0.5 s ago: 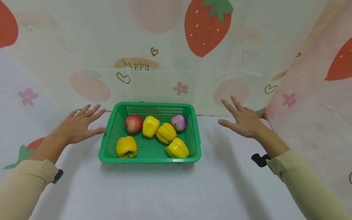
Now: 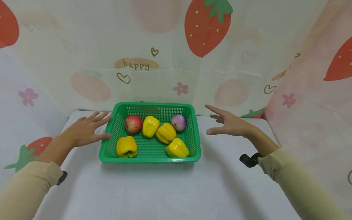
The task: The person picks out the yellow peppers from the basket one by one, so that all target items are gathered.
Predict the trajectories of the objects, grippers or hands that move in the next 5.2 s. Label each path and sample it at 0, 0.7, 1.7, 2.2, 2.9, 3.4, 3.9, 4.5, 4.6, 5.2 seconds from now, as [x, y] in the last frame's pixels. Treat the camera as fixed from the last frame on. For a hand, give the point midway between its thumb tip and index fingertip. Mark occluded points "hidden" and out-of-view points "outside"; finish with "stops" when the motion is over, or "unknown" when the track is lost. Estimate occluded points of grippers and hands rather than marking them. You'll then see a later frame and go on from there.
yellow bell pepper: [177, 149] [177, 149] [177, 149] [177, 149] [177, 149] [176, 149] [175, 149] [175, 149] [174, 148] [179, 135]
right hand: [202, 118] [191, 126] [176, 135] [173, 137] [169, 141] [169, 144] [169, 144] [169, 143] [168, 143] [173, 130]

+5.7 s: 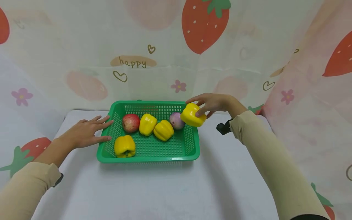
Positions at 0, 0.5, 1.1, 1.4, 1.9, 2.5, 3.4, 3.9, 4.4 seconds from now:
yellow bell pepper: [193, 115] [210, 112] [215, 119] [215, 124] [215, 128] stops
right hand: [188, 111] [205, 107] [211, 113] [211, 118] [212, 121] [213, 122] [213, 104] [199, 98] [181, 103]

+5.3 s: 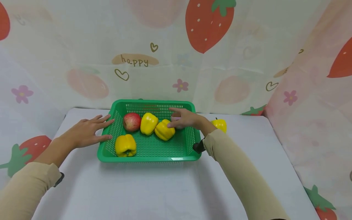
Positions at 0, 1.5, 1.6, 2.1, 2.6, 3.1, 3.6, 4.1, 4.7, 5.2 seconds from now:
yellow bell pepper: [164, 130] [164, 130] [164, 130] [164, 130] [167, 128] [177, 112] [197, 100] [223, 102] [239, 118] [239, 125]
right hand: [167, 117] [161, 124] [161, 124] [161, 125] [163, 122] [172, 108] [192, 97] [217, 99] [231, 113] [232, 119]

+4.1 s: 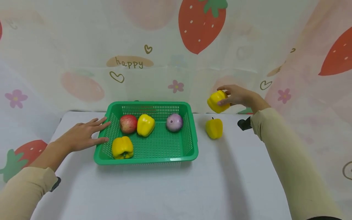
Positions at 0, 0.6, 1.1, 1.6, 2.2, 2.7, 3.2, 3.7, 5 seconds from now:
yellow bell pepper: [218, 101] [234, 117] [234, 124] [233, 128] stops
right hand: [212, 99] [227, 113] [228, 119] [229, 123] [231, 118] [223, 106] [202, 98] [178, 101] [148, 120]

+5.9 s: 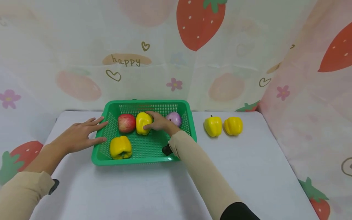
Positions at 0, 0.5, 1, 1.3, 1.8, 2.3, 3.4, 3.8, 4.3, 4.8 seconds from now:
yellow bell pepper: [144, 123] [144, 124] [146, 124] [152, 118] [163, 116] [187, 115] [239, 141] [240, 145] stops
right hand: [145, 119] [145, 119] [147, 119] [152, 114] [163, 112] [185, 112] [233, 136] [234, 139] [234, 140] [237, 134]

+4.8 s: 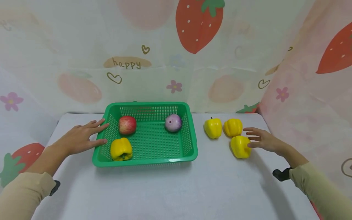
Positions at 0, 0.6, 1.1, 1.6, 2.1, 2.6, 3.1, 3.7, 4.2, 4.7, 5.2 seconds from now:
right hand: [237, 136] [221, 116] [194, 112] [168, 120] [153, 124] [141, 130] [133, 134] [124, 138] [121, 140] stops

